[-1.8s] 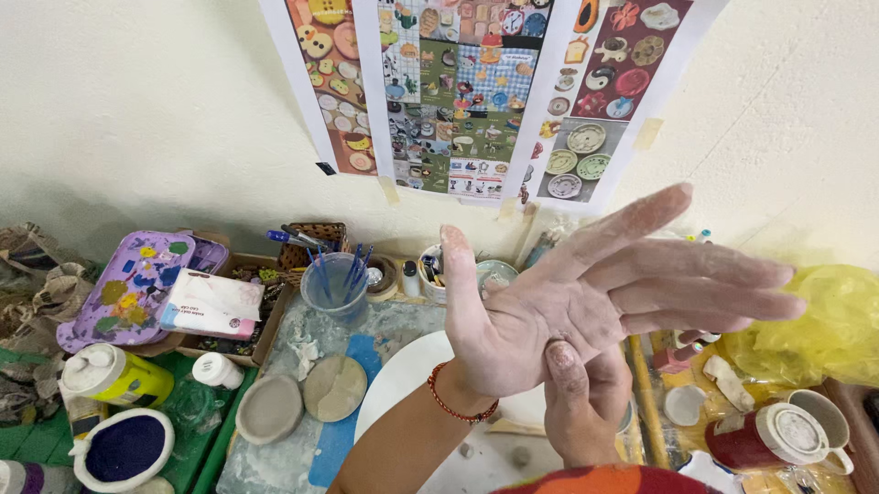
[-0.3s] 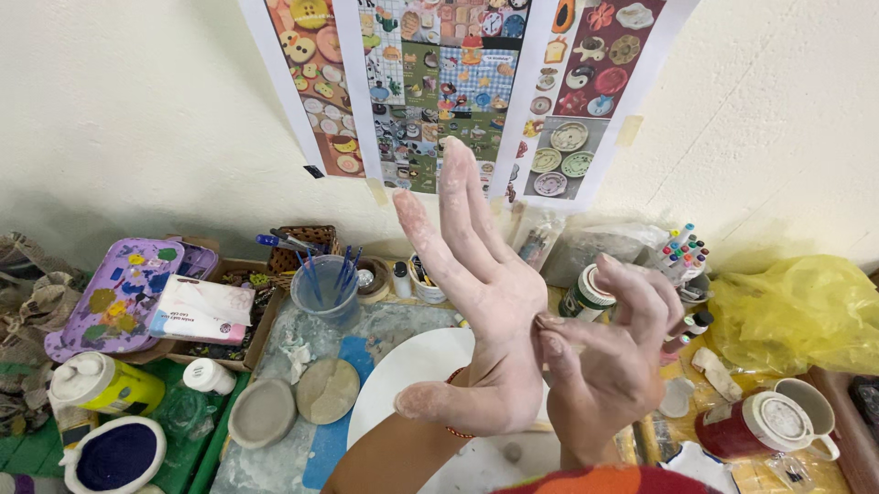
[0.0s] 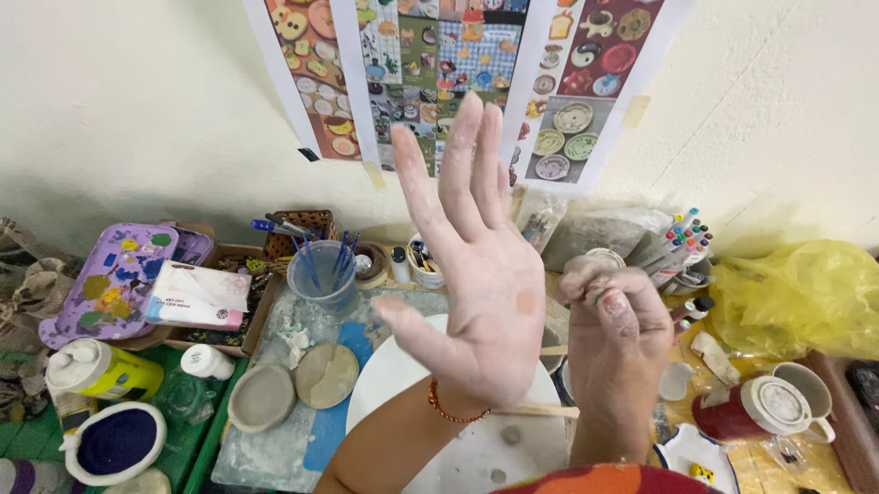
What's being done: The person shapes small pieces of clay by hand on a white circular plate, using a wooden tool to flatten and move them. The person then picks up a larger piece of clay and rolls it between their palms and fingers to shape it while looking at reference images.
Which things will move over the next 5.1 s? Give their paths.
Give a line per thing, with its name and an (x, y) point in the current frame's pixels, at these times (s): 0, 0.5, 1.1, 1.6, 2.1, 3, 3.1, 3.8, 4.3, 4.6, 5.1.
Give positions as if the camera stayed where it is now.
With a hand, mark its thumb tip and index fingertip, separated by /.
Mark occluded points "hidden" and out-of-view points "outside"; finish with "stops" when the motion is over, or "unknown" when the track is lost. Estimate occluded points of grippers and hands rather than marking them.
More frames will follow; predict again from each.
flattened gray clay piece: (599, 290) (579, 444) hidden hidden hidden outside outside hidden hidden hidden hidden
left hand: (375, 304)/(407, 138) (429, 329)/(461, 298) outside/(443, 470) (459, 493)/(453, 479) (460, 489)/(454, 472) outside outside outside outside/(463, 483) outside/(468, 482) outside/(468, 470)
right hand: (608, 298)/(593, 295) (577, 446)/(588, 433) outside/(515, 483) (489, 475)/(484, 455) (483, 469)/(478, 450) outside outside outside outside/(565, 479) outside outside

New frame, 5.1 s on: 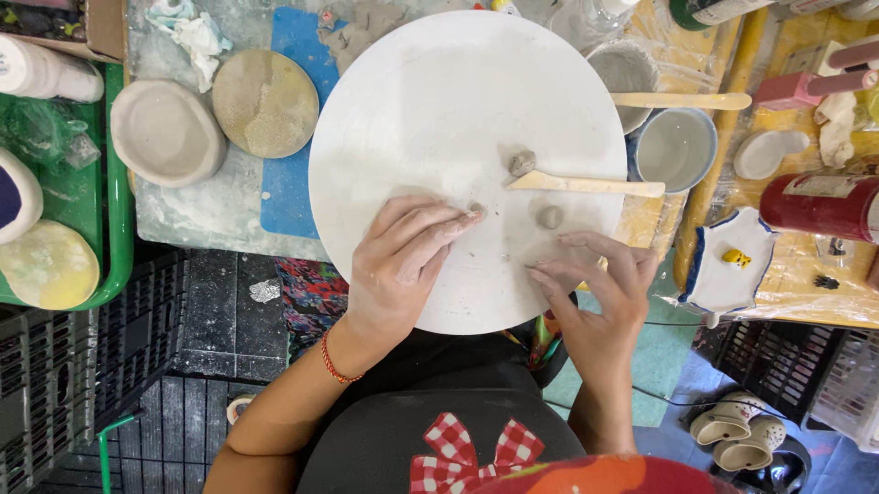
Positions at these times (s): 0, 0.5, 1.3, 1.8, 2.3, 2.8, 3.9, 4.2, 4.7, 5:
round gray clay ball: (549, 217) (549, 217) (552, 211) (454, 63) (492, 74) stops
left hand: (452, 242)/(473, 213) (467, 236)/(482, 201) (471, 235)/(484, 194) (468, 238)/(477, 210) (458, 237)/(464, 218) (474, 268)/(493, 235) (467, 217)/(488, 205) (464, 207)/(476, 196) (452, 199)/(467, 190) (463, 204)/(466, 193)
right hand: (539, 276)/(548, 267) (573, 215)/(582, 204) (556, 231)/(579, 192) (473, 88)/(474, 35) (519, 188)/(522, 145) (509, 194)/(511, 168) (492, 167)/(495, 134) (491, 152)/(498, 119) (498, 157)/(511, 129) (494, 162)/(510, 129)

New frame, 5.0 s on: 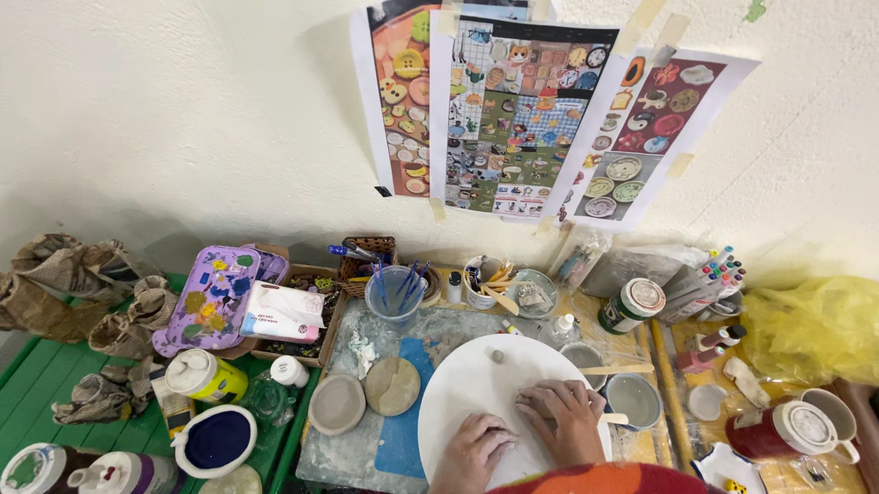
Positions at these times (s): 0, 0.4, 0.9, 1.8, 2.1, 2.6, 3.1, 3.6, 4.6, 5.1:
larger gray clay lump: (523, 399) (523, 399) (529, 405) (537, 415) (539, 416) (539, 408) (539, 408) (539, 408) (539, 408) hidden
left hand: (509, 448)/(510, 438) (498, 435)/(498, 413) (514, 434)/(513, 392) (531, 436)/(531, 408) (531, 435)/(531, 414) (525, 454)/(525, 438) (510, 444)/(512, 417) (475, 395)/(510, 375) (446, 405)/(467, 395) (497, 435)/(513, 445)
right hand: (523, 413)/(528, 393) (522, 419)/(526, 389) (510, 448)/(517, 401) (557, 440)/(559, 417) (547, 439)/(550, 418) (535, 452)/(536, 450) (539, 443)/(528, 428) (494, 461)/(489, 424) (550, 413)/(548, 386) (542, 447)/(539, 428)

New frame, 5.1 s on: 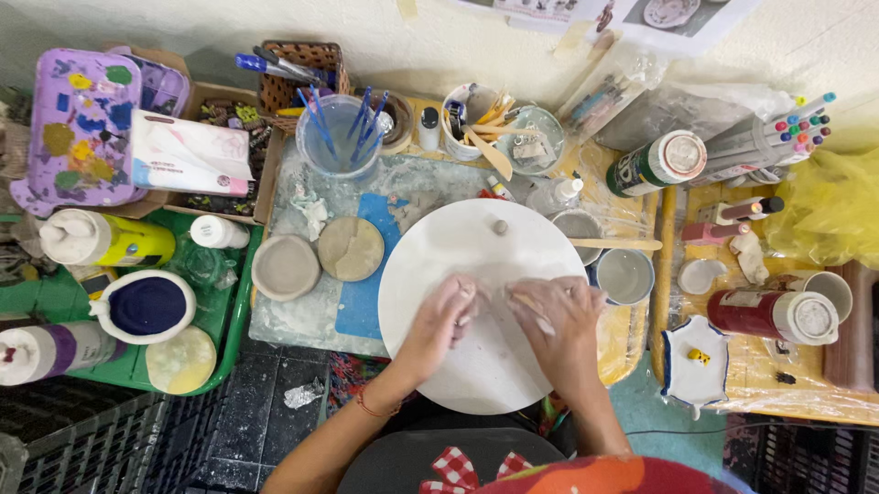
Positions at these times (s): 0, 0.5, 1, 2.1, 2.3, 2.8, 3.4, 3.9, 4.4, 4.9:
left hand: (462, 294)/(480, 303) (495, 300)/(497, 309) (487, 268)/(491, 258) (473, 258)/(470, 250) (457, 235)/(469, 234) (444, 237)/(468, 247) (432, 237)/(455, 235) (470, 259)/(504, 245) (447, 290)/(464, 252) (417, 274)/(455, 245)
right hand: (513, 309)/(513, 290) (506, 297)/(512, 282) (506, 264)/(511, 248) (496, 267)/(497, 252) (465, 284)/(464, 274) (469, 271)/(474, 264) (493, 273)/(492, 261) (504, 278)/(505, 264) (509, 301)/(510, 285) (499, 324)/(496, 306)

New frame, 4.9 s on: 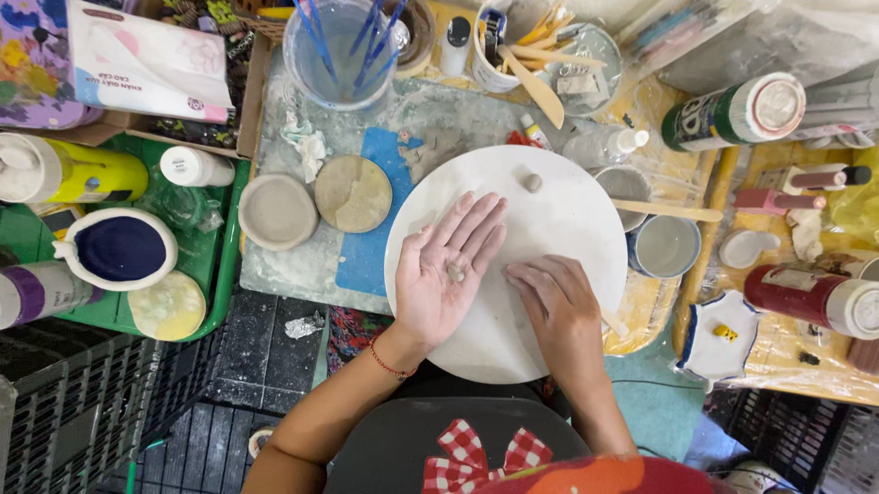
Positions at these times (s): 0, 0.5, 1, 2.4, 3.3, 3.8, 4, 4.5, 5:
larger gray clay lump: (456, 273) hidden hidden (498, 300) hidden hidden hidden hidden (559, 281)
left hand: (429, 226)/(475, 193) (484, 230)/(534, 226) (462, 260)/(530, 208) (491, 228)/(543, 226) (509, 258)/(555, 212) (521, 235)/(577, 199) (531, 264)/(554, 199) (515, 269)/(527, 213) (565, 292)/(580, 276)
right hand: (517, 287)/(517, 268) (512, 293)/(503, 263) (400, 341)/(389, 242) (556, 268)/(505, 245) (450, 292)/(462, 211) (592, 311)/(616, 292) (682, 250)/(689, 242) (694, 253)/(695, 244) (569, 297)/(572, 290)

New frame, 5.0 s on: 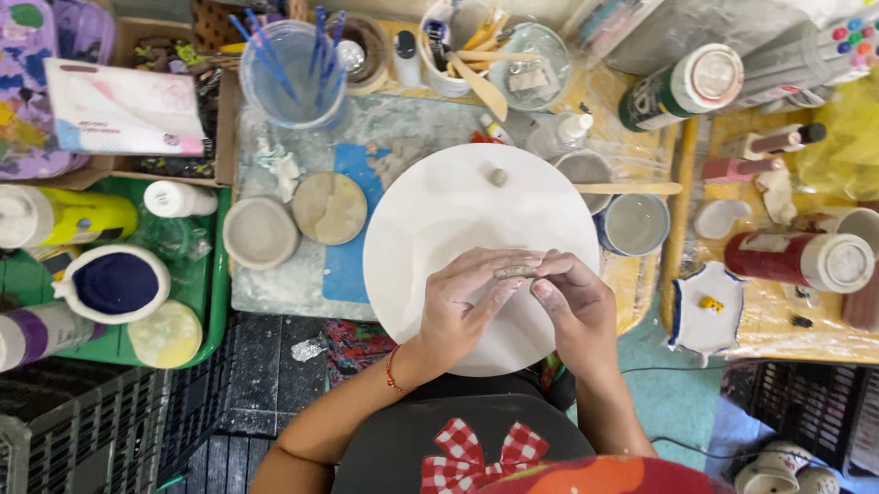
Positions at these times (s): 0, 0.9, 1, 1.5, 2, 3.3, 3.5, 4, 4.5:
larger gray clay lump: (516, 272) (503, 264) (510, 263) (496, 273) (502, 274) (529, 288) (510, 298) (499, 298) (502, 289)
left hand: (520, 282)/(531, 265) (483, 299)/(487, 232) (480, 308)/(491, 233) (483, 292)/(495, 242) (474, 316)/(457, 235) (481, 342)/(484, 245) (492, 336)/(517, 284) (484, 324)/(485, 309) (491, 317)/(510, 267)
right hand: (531, 287)/(534, 279) (494, 262)/(501, 254) (502, 260)/(504, 257) (514, 260)/(488, 246) (499, 285)/(484, 255) (519, 288)/(503, 315) (512, 308)/(497, 329) (514, 303)/(483, 298) (514, 293)/(488, 309)

